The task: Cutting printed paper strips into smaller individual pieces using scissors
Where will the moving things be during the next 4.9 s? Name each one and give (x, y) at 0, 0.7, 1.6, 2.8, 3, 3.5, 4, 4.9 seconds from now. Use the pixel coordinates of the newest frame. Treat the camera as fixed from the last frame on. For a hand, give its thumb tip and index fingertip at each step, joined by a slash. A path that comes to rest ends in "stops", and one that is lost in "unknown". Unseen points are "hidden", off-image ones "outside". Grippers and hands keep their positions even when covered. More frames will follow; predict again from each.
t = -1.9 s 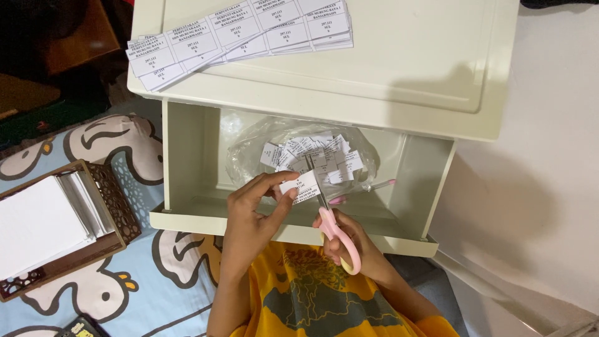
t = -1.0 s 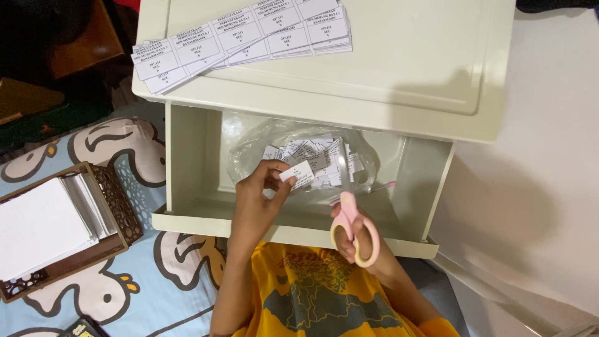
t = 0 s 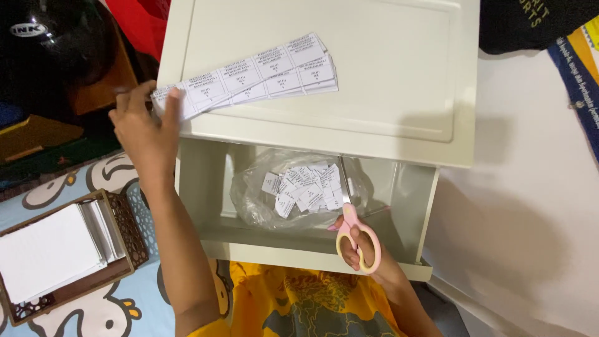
pink-handled scissors: (350, 215) (346, 217) (352, 220) (348, 231) (347, 228) (350, 228) (358, 236) (349, 217)
printed paper label strip: (239, 77) (241, 79) (226, 121) (245, 135) (246, 147) (247, 176) (286, 200) (307, 252)
left hand: (175, 90)/(153, 83) (155, 93)/(147, 93) (139, 146)/(140, 156) (251, 146)/(252, 151) (240, 147)/(247, 139) (269, 182)/(240, 159) (282, 208)/(288, 192) (313, 249)/(323, 235)
right hand: (353, 229)/(333, 230) (350, 229)/(335, 232) (354, 235)/(336, 234) (358, 245)/(328, 234) (357, 244)/(329, 232) (359, 242)/(330, 232) (368, 260)/(344, 238) (331, 243)/(332, 224)

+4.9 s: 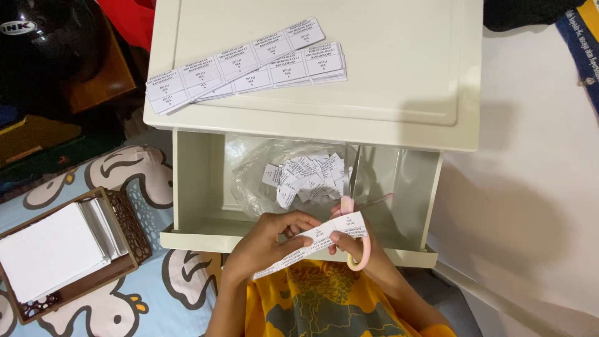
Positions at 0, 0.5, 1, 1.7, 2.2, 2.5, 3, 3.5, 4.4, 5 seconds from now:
pink-handled scissors: (348, 207) (370, 203) (373, 197) (332, 240) (334, 227) stops
printed paper label strip: (307, 244) (299, 246) (312, 218) (265, 207) (269, 206) (270, 205) (272, 205) (271, 205) (266, 202) (254, 204)
left hand: (312, 241)/(322, 227) (219, 263)/(230, 224) (332, 226)/(330, 201) (304, 197)/(285, 184) (305, 201)/(289, 184) (307, 199)/(291, 183) (307, 198)/(291, 182) (307, 198)/(291, 182) (304, 197)/(288, 179) (302, 196)/(286, 177)
right hand: (331, 234)/(331, 215) (344, 233)/(350, 212) (344, 219)/(357, 204) (341, 266)/(320, 246) (341, 250)/(321, 233) (343, 251)/(322, 232) (342, 249)/(324, 231) (336, 248)/(326, 234) (332, 245)/(324, 231) (342, 248)/(320, 235)

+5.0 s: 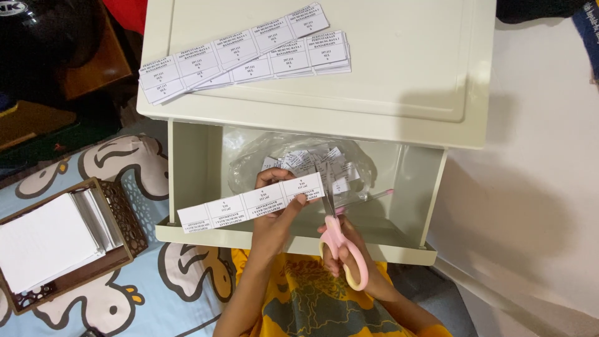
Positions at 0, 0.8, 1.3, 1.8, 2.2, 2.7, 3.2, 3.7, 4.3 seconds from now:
printed paper label strip: (253, 204) (249, 207) (250, 204) (251, 202) (248, 201) (250, 203) (265, 203) (277, 203) (278, 202)
left hand: (303, 196)/(286, 176) (305, 194)/(287, 177) (303, 194)/(286, 175) (305, 195)/(287, 174) (272, 199)/(272, 175) (288, 191)/(271, 175) (302, 193)/(288, 182) (313, 197)/(298, 185) (314, 195)/(300, 184)
right hand: (342, 249)/(320, 234) (335, 249)/(320, 232) (331, 247)/(325, 232) (330, 247)/(321, 228) (328, 243)/(324, 230) (342, 256)/(316, 239) (336, 257)/(313, 240) (334, 251)/(316, 234) (334, 247)/(316, 230)

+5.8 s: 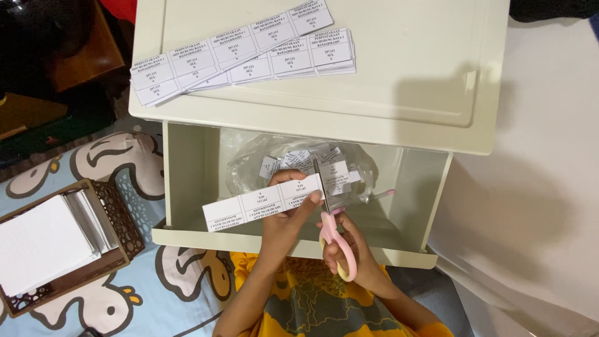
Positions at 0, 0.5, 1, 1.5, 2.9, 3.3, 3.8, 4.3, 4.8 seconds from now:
pink-handled scissors: (328, 221) (330, 231) (328, 228) (328, 225) (330, 244) (320, 246) (322, 238) stops
printed paper label strip: (263, 203) (258, 204) (260, 209) (262, 208) (250, 213) (282, 212) (290, 214) (293, 217) (297, 214)
left hand: (318, 195)/(303, 180) (301, 192)/(289, 181) (301, 193)/(288, 184) (303, 191)/(290, 183) (260, 202)/(256, 186) (293, 207)/(278, 202) (303, 210)/(285, 203) (308, 210)/(285, 201) (309, 210)/(284, 201)
right hand: (326, 245)/(317, 225) (340, 258)/(316, 236) (337, 256)/(316, 233) (335, 255)/(317, 231) (350, 267)/(312, 254) (338, 275)/(309, 252) (333, 268)/(312, 244) stops

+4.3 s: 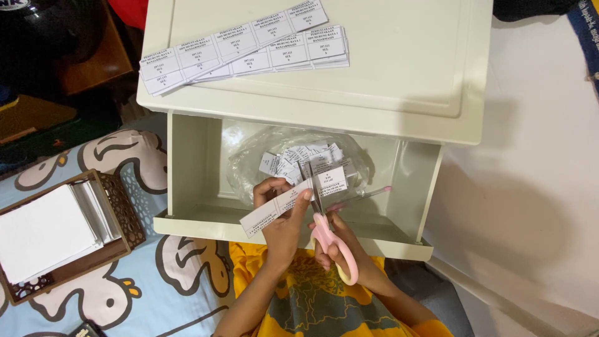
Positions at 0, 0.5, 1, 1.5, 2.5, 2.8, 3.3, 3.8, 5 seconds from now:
printed paper label strip: (291, 199) (294, 197) (292, 194) (290, 194) (274, 195) (280, 197) (280, 196) (279, 193) (274, 185)
left hand: (305, 192)/(283, 185) (306, 193)/(282, 184) (304, 189)/(277, 177) (304, 187)/(277, 176) (298, 186)/(284, 179) (305, 187)/(290, 181) (305, 187)/(291, 181) (305, 187)/(288, 177) (264, 189)/(270, 170)
right hand: (333, 248)/(311, 232) (332, 249)/(311, 230) (327, 249)/(312, 227) (319, 244)/(310, 224) (333, 251)/(311, 232) (333, 249)/(313, 227) (330, 245)/(313, 221) (324, 241)/(316, 217) (338, 249)/(316, 226)

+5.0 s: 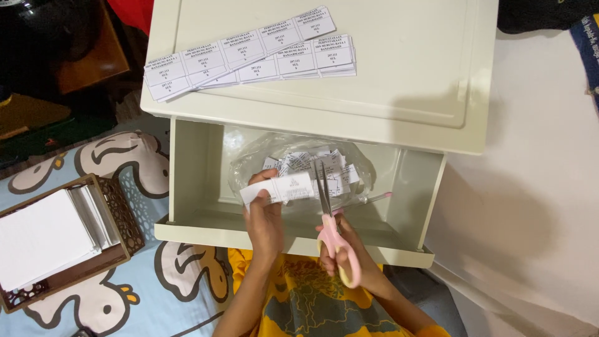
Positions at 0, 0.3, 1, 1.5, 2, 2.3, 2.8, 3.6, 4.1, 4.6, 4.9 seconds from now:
printed paper label strip: (277, 190) (297, 185) (311, 186) (314, 189) (313, 188) (303, 190) (300, 191) stops
left hand: (267, 194)/(273, 175) (282, 185)/(272, 177) (300, 189)/(288, 183) (304, 192)/(293, 186) (305, 191)/(295, 186) (304, 190)/(294, 184) (303, 189)/(294, 183) stops
right hand: (341, 255)/(318, 230) (341, 262)/(314, 238) (339, 259)/(314, 236) (339, 255)/(315, 234) (339, 254)/(316, 233) (335, 254)/(316, 229) (327, 248)/(315, 227) (341, 255)/(316, 234) (333, 252)/(315, 230) (319, 249)/(314, 226) (318, 247)/(313, 230)

